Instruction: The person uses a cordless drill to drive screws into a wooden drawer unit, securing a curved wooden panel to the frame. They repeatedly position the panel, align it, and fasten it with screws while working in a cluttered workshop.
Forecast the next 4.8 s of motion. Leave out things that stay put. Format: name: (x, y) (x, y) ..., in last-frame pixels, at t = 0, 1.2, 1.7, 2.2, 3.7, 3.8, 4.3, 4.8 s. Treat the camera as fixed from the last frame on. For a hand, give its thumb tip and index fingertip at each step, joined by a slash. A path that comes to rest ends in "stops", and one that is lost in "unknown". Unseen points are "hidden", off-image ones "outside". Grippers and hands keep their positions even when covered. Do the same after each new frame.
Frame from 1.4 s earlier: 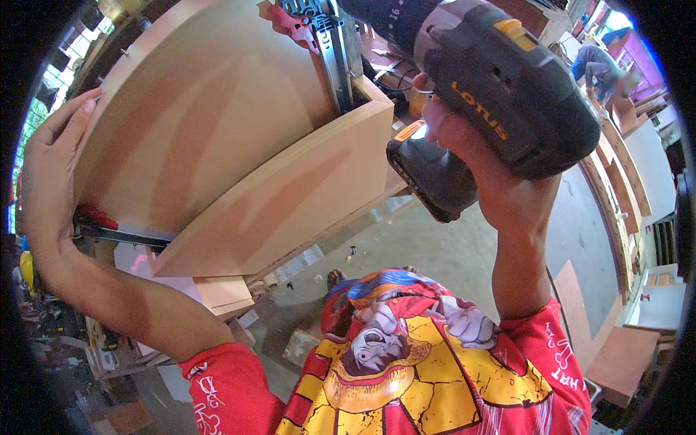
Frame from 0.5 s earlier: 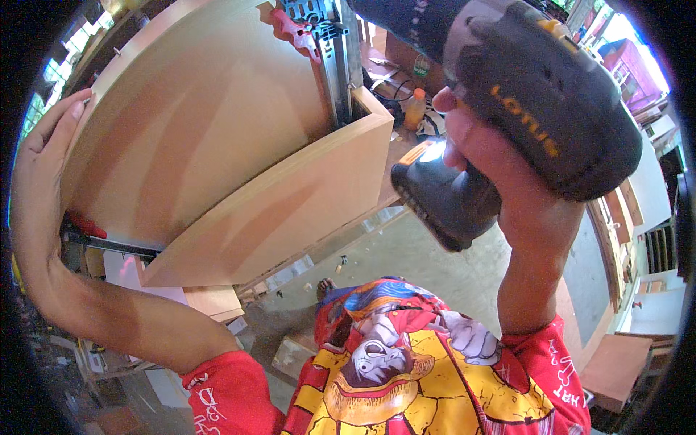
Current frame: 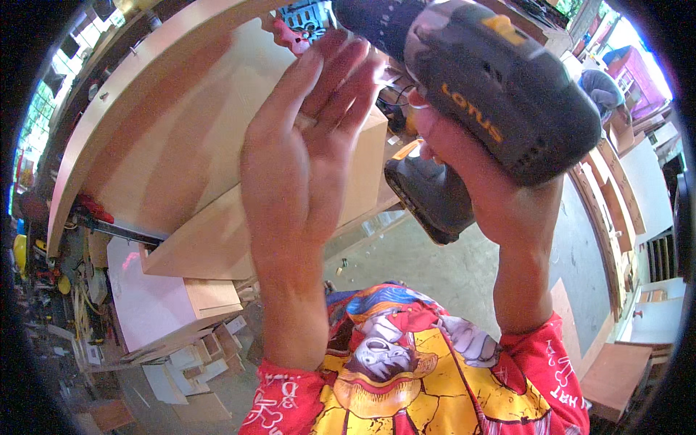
black and gray cordless drill: (484, 92) (474, 94) (493, 100) (563, 156) (520, 211) (502, 208) (451, 226) (450, 225)
left hand: (304, 57)/(320, 33) (314, 17)/(335, 1) (339, 2)/outside (362, 6)/(377, 7) (162, 144)/(168, 127) (71, 113)/(79, 91) outside outside
right hand: (434, 114)/(438, 78) (419, 129)/(429, 84) (450, 126)/(466, 84) (524, 188)/(541, 153) (481, 232)/(499, 194) (469, 236)/(485, 190) (439, 257)/(443, 201) (442, 259)/(446, 202)

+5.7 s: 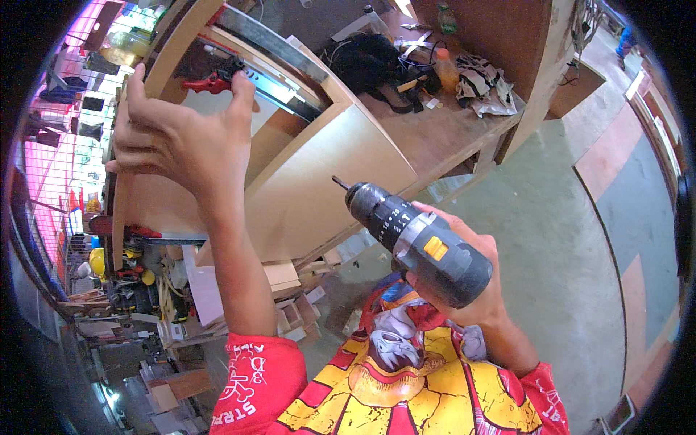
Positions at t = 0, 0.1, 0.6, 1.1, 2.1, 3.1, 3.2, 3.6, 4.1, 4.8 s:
black and gray cordless drill: (419, 241) (417, 243) (423, 237) (423, 243) (415, 253) (436, 298) (434, 298) (440, 299) (422, 285) (432, 250)
small metal screw: hidden hidden hidden hidden hidden hidden (302, 194) (306, 184) (293, 146) (301, 93)
left hand: (241, 77)/(142, 66) (237, 80)/(135, 73) (234, 82)/(137, 92) (238, 76)/(146, 82) (141, 96)/(145, 91) (281, 195)/(302, 187) (268, 186)/(293, 180) (269, 179)/(300, 169) (272, 160)/(309, 144) (228, 98)/(108, 81)
right hand: (413, 277)/(417, 209) (411, 278)/(414, 212) (413, 272)/(420, 207) (413, 277)/(419, 212) (403, 286)/(402, 219) (400, 313)/(425, 239) (399, 312)/(422, 237) (401, 310)/(429, 235) (399, 279)/(425, 224) (395, 260)/(428, 191)

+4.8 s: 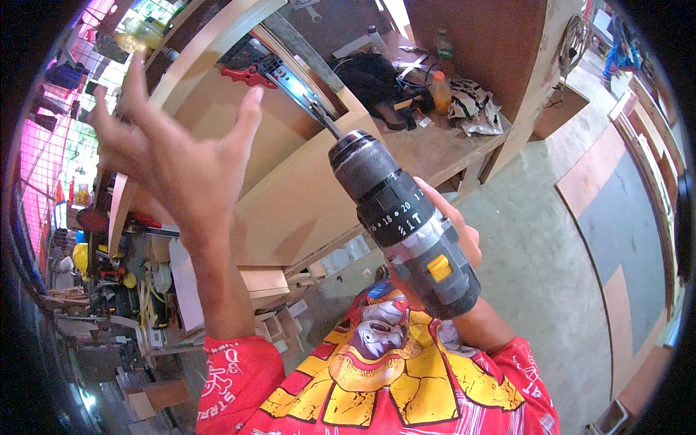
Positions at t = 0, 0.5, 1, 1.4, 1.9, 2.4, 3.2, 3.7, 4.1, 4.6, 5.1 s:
black and gray cordless drill: (415, 237) (401, 220) (390, 209) (387, 204) (377, 183) (375, 178) (373, 180) (379, 187) (377, 179) (376, 179) (371, 172)
small metal screw: (308, 98) (298, 95) (296, 91) (292, 89) (289, 82) (294, 76) (295, 79) (296, 82) (293, 75) (292, 76) (286, 75)
left hand: (248, 94)/(153, 56) (266, 81)/(182, 47) (263, 76)/(196, 46) (265, 76)/(192, 47) (270, 70)/(196, 43) (268, 70)/(203, 35) (264, 71)/(188, 43) (265, 73)/(189, 46) (262, 73)/(188, 47) (261, 74)/(187, 46) (267, 73)/(193, 42)
right hand: (382, 250)/(412, 183) (376, 244)/(397, 173) (366, 245)/(391, 161) (372, 220)/(391, 151) (358, 208)/(379, 138) (357, 213)/(382, 131) (357, 218)/(382, 132) (360, 221)/(384, 139) (358, 216)/(385, 132) (357, 218)/(382, 134) (351, 210)/(376, 129)

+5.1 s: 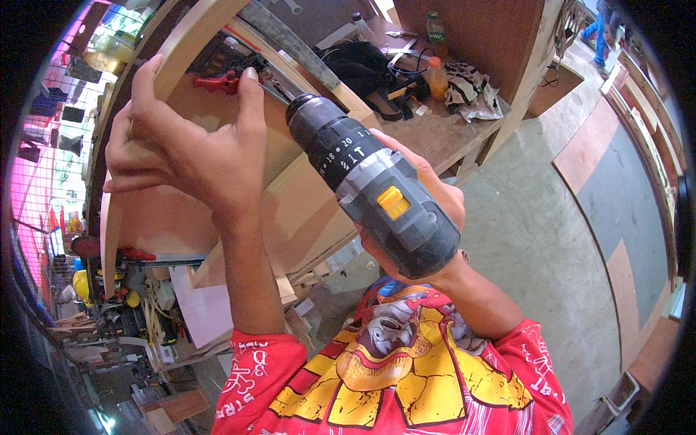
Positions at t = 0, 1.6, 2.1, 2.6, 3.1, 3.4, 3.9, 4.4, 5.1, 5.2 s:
black and gray cordless drill: (375, 183) (351, 193) (347, 201) (345, 199) (343, 203) (342, 198) (346, 192) stops
small metal screw: (271, 79) (263, 87) (256, 84) (259, 82) (256, 84) (256, 81) (258, 77) stops
left hand: (249, 78)/(159, 57) (249, 93)/(159, 72) (239, 91)/(149, 76) (239, 90)/(148, 78) (236, 93)/(144, 85) (235, 91)/(145, 83) (236, 89)/(150, 77) (236, 90)/(155, 73) stops
right hand: (356, 224)/(378, 135) (348, 246)/(362, 139) (345, 234)/(410, 182) (340, 247)/(406, 179) (346, 238)/(357, 136) (349, 233)/(354, 132) (349, 236)/(357, 125) (351, 226)/(361, 124) (353, 227)/(361, 120) unknown

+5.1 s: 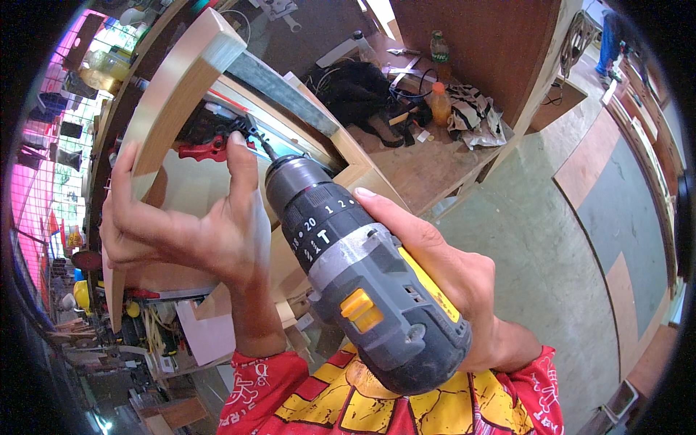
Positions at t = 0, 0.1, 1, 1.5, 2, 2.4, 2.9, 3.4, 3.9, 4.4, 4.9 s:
black and gray cordless drill: (357, 264) (357, 264) (360, 258) (358, 258) (358, 256) (361, 249) (355, 251) (351, 253) (345, 240) (407, 269) (434, 303)
small metal screw: (258, 136) (258, 136) (260, 132) (265, 132) (266, 133) (263, 129) (265, 130) (260, 129) (264, 121) hidden hidden
left hand: (234, 137)/(143, 130) (235, 137)/(143, 129) (236, 137)/(145, 128) (237, 138)/(145, 137) (238, 137)/(144, 139) (234, 140)/(142, 138) (237, 139)/(141, 139) (238, 135)/(141, 137) (238, 129)/(146, 130) (242, 137)/(143, 117) (257, 119)/(134, 124)

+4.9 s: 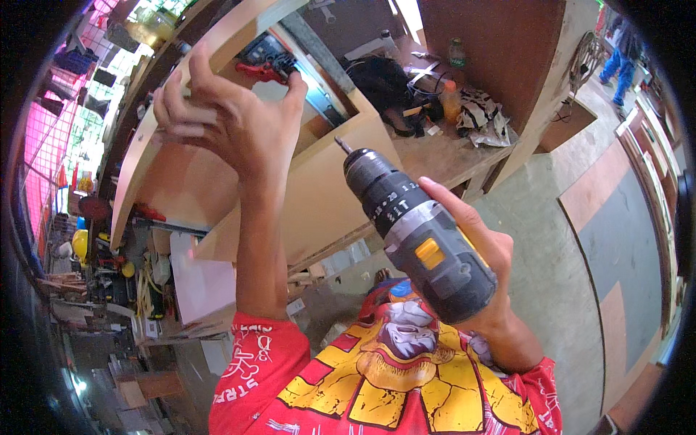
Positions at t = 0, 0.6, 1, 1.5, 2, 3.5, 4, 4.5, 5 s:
black and gray cordless drill: (420, 231) (432, 240) (431, 232) (451, 212) (423, 249) (498, 256) (450, 254) (455, 247) (441, 234)
small metal screw: hidden hidden hidden hidden hidden hidden (347, 120) (350, 105) (337, 95)
left hand: (292, 72)/(206, 43) (283, 74)/(243, 66) (298, 79)/(255, 58) (121, 198)/(101, 186) (168, 90)/(171, 79) (362, 167)/(375, 174) (325, 126)/(359, 117) (282, 120)/(273, 91) (265, 32)/outside
right hand: (407, 270)/(427, 182) (411, 278)/(434, 197) (411, 267)/(431, 193) (437, 245)/(439, 210) (404, 278)/(419, 213) (468, 288)/(490, 212) (412, 265)/(447, 196) (421, 247)/(453, 188) (409, 238)/(436, 182)

